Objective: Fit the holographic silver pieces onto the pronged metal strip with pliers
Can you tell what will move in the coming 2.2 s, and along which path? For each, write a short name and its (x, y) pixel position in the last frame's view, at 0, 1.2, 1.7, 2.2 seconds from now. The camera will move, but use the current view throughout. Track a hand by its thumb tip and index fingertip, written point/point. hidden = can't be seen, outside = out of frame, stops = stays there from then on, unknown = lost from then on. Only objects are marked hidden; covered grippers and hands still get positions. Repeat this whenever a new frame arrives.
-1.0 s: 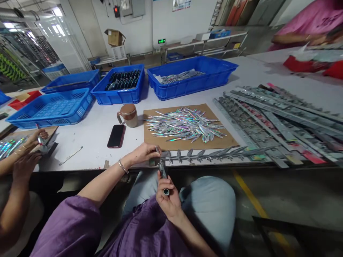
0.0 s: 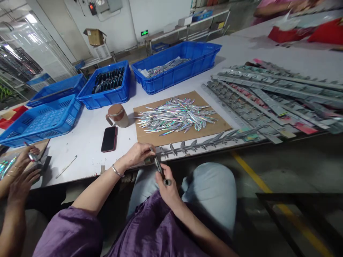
right hand: (159, 171)/(158, 166) (160, 175)/(158, 167) (159, 171)/(162, 166) (167, 168)/(162, 168)

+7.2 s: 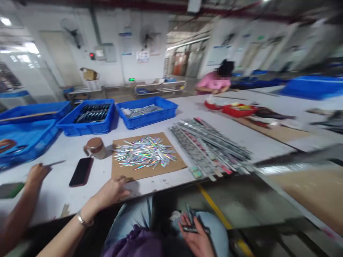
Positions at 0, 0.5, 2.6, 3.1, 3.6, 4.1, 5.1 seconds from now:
metal hand tool: (191, 220) (208, 162) hidden (164, 227) (162, 223) (204, 197) (196, 185)
pronged metal strip with green ends: (184, 151) (184, 151) (162, 183) (169, 185) (169, 177) stops
holographic silver piece: hidden hidden hidden hidden hidden (159, 168) (190, 164)
left hand: (128, 192)/(133, 181) (131, 188)/(131, 181) (158, 191)/(152, 186) (163, 199)/(156, 182) (140, 170)/(140, 170) (161, 162)/(162, 163) (192, 164)/(192, 166)
right hand: (191, 215)/(188, 216) (204, 159)/(200, 155) unknown

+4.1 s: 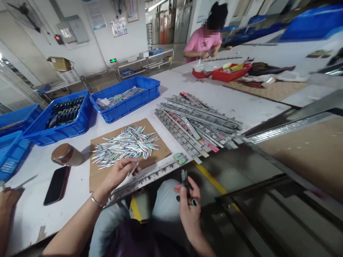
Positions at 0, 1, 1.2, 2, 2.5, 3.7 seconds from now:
metal hand tool: (186, 187) (179, 174) (182, 175) (180, 173) (183, 175) (183, 176)
holographic silver piece: (133, 169) (169, 154) (169, 154) (170, 155) (172, 156) (173, 160)
left hand: (134, 162)/(138, 161) (171, 155)/(172, 156) (171, 155)/(173, 156) (172, 156)/(173, 158) (175, 158)/(175, 160) (174, 163)/(174, 162)
right hand: (181, 187)/(185, 179) (180, 177)/(178, 167) (180, 177)/(178, 170) (181, 175)/(179, 171) (185, 178)/(182, 169) (185, 177)/(181, 174)

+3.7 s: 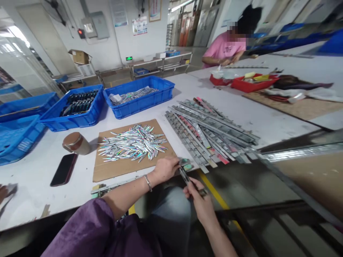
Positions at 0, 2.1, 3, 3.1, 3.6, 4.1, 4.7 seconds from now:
metal hand tool: (188, 181) (178, 183) (177, 185) (177, 183) stops
holographic silver piece: hidden (161, 156) (167, 159) (167, 159) (169, 160) (170, 162) (171, 165)
left hand: (180, 166)/(180, 165) (165, 157)/(165, 159) (169, 160)/(170, 163) (169, 160)/(170, 163) (172, 163)/(171, 165) (172, 164)/(171, 167) (172, 168)/(172, 169)
right hand: (190, 182)/(185, 178) (175, 184)/(175, 178) (179, 184)/(173, 180) (179, 183)/(173, 179) (180, 180)/(174, 177) (178, 181)/(174, 178) (178, 184)/(176, 180)

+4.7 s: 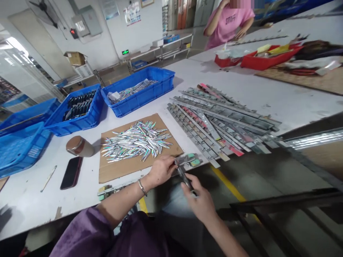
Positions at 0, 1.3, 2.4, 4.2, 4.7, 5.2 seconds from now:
metal hand tool: (186, 181) (182, 198) (178, 186) hidden hidden (178, 207)
holographic silver piece: hidden (129, 151) (163, 158) hidden hidden (167, 165)
left hand: (177, 165)/(178, 166) (128, 156)/(133, 154) (165, 161)/(165, 163) (177, 174)/(172, 172) unknown
right hand: (184, 181)/(182, 177) (183, 195)/(180, 195) (182, 183)/(173, 183) unknown

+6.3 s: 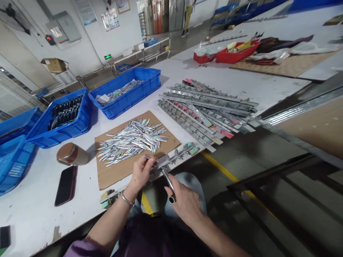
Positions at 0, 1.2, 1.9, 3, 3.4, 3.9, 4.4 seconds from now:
metal hand tool: (169, 185) (177, 184) (170, 182) (173, 192) (166, 189) stops
holographic silver piece: (152, 159) (158, 163) stops
holographic silver piece: hidden hidden hidden (129, 156) (139, 160) (145, 166) (150, 168)
left hand: (154, 158)/(156, 162) (162, 164)/(162, 167) (163, 166)/(163, 168) (124, 158)/(127, 158) (139, 162)/(142, 162) (148, 167)/(151, 169) (153, 170)/(154, 172)
right hand: (168, 187)/(167, 178) (176, 183)/(171, 179) (174, 184)/(170, 178) (175, 191)/(171, 190) (169, 184)/(169, 190) (165, 184)/(160, 186) (167, 186)/(162, 185)

